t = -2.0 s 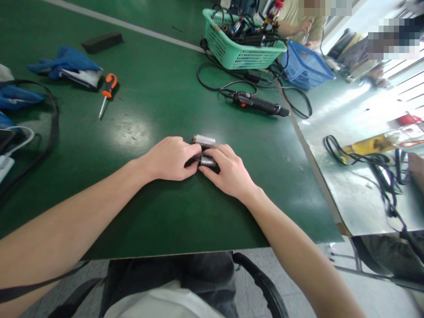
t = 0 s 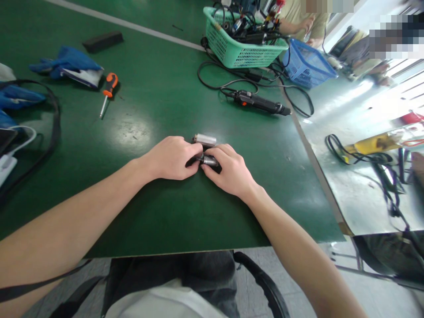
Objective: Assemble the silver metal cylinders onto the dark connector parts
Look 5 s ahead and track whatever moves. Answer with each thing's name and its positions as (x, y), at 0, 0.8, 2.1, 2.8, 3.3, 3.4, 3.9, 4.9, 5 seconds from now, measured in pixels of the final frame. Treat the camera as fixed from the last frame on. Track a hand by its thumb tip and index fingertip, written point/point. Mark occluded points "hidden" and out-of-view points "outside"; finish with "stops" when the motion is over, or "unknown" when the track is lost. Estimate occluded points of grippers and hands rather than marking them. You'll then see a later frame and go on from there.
short silver cylinder with black ends: (210, 161) (211, 161) (212, 161) (212, 161) (213, 160) (229, 158) (290, 152) (295, 145) (295, 145)
smooth silver metal cylinder: (205, 140) (205, 140) (205, 140) (205, 140) (205, 140) (205, 140) (205, 140) (208, 156) (208, 157)
left hand: (196, 162)/(193, 161) (197, 162)/(193, 161) (196, 163)/(192, 162) (197, 163)/(193, 162) (204, 165)/(194, 158) (204, 166)/(193, 159) (199, 161)/(191, 160) (196, 158)/(194, 154) (196, 158)/(194, 155)
right hand: (206, 165)/(203, 159) (206, 165)/(204, 159) (207, 165)/(205, 158) (207, 165)/(204, 159) (218, 166)/(206, 163) (236, 162)/(227, 156) (288, 153)/(287, 142) (202, 162)/(199, 151) (204, 162)/(199, 150)

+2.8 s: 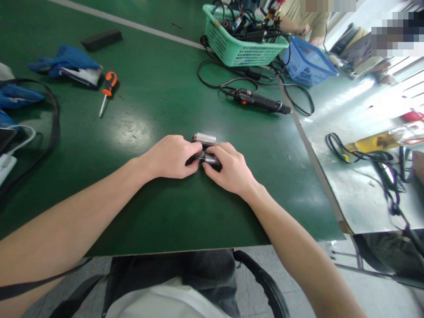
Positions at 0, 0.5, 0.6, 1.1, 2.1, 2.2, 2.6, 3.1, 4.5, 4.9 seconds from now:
short silver cylinder with black ends: (211, 159) (212, 158) (229, 156) (290, 150) (294, 142) stops
smooth silver metal cylinder: (205, 139) (205, 139) (205, 139) (205, 139) (207, 155) stops
right hand: (207, 163)/(204, 158) (218, 165)/(206, 162) (236, 161)/(226, 155) (288, 152)/(287, 141) (202, 161)/(198, 149) stops

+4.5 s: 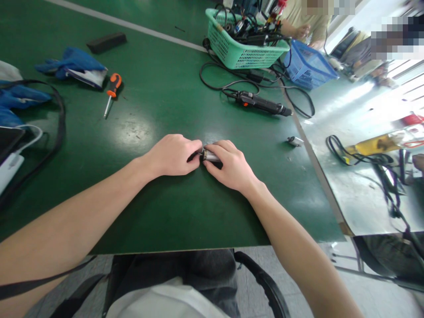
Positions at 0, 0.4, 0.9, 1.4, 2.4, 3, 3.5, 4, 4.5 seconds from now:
short silver cylinder with black ends: (295, 141) (295, 141) (295, 141) (295, 141) (295, 141) (240, 143) (205, 145) (211, 148) (216, 154)
smooth silver metal cylinder: (211, 155) (211, 156) (211, 155) (211, 154) (284, 127) (220, 137) (207, 139) (213, 140) (211, 141)
dark connector part: (195, 155) (196, 155) (195, 154) (196, 154) (196, 150) (195, 148) (194, 143) (198, 147) hidden
left hand: (198, 157)/(195, 156) (197, 158)/(195, 156) (198, 157)/(195, 156) (199, 157)/(196, 155) (202, 151)/(194, 152) (193, 150)/(194, 149) (190, 144)/(192, 139) (195, 148)/(208, 136) (194, 148)/(207, 134)
right hand: (207, 161)/(202, 150) (207, 161)/(202, 151) (207, 161)/(203, 151) (208, 161)/(202, 149) (281, 128)/(279, 125) (224, 141)/(217, 137) (205, 147)/(202, 131) (211, 155)/(208, 144) (215, 161)/(213, 153)

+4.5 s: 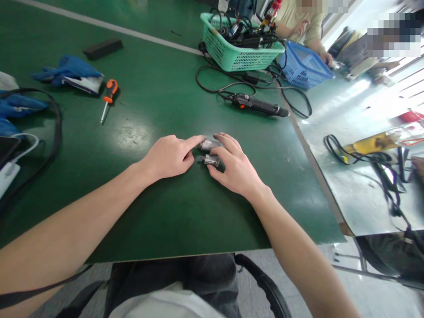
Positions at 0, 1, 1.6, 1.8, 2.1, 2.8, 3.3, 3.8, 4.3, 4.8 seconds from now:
left hand: (190, 153)/(203, 138) (193, 155)/(205, 140) (194, 158)/(204, 146) (194, 158)/(203, 149) (193, 156)/(205, 142) (194, 159)/(203, 150) (194, 156)/(204, 143) (191, 154)/(203, 137) (193, 154)/(204, 138) (192, 157)/(200, 146)

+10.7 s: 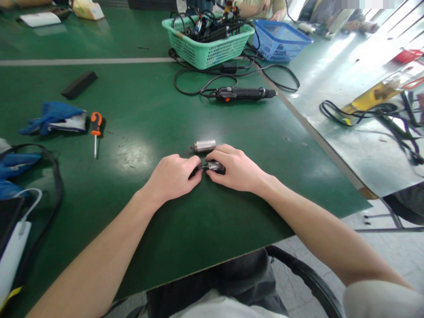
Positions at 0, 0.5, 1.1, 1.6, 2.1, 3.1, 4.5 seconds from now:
short silver cylinder with black ends: (215, 166) (215, 166) (215, 167) (215, 166) (215, 167) (229, 159) (286, 125)
smooth silver metal cylinder: (205, 146) (205, 146) (205, 146) (205, 146) (205, 146) (205, 146) (201, 162)
left hand: (199, 171)/(195, 170) (200, 170)/(195, 170) (200, 170)/(195, 170) (200, 170)/(195, 170) (200, 170)/(195, 170) (203, 173)/(197, 168) (194, 168)/(193, 158)
right hand: (211, 170)/(208, 166) (211, 171)/(208, 166) (211, 171)/(208, 166) (211, 171)/(208, 166) (210, 171)/(207, 166) (236, 163)/(224, 161) (199, 166)/(195, 163)

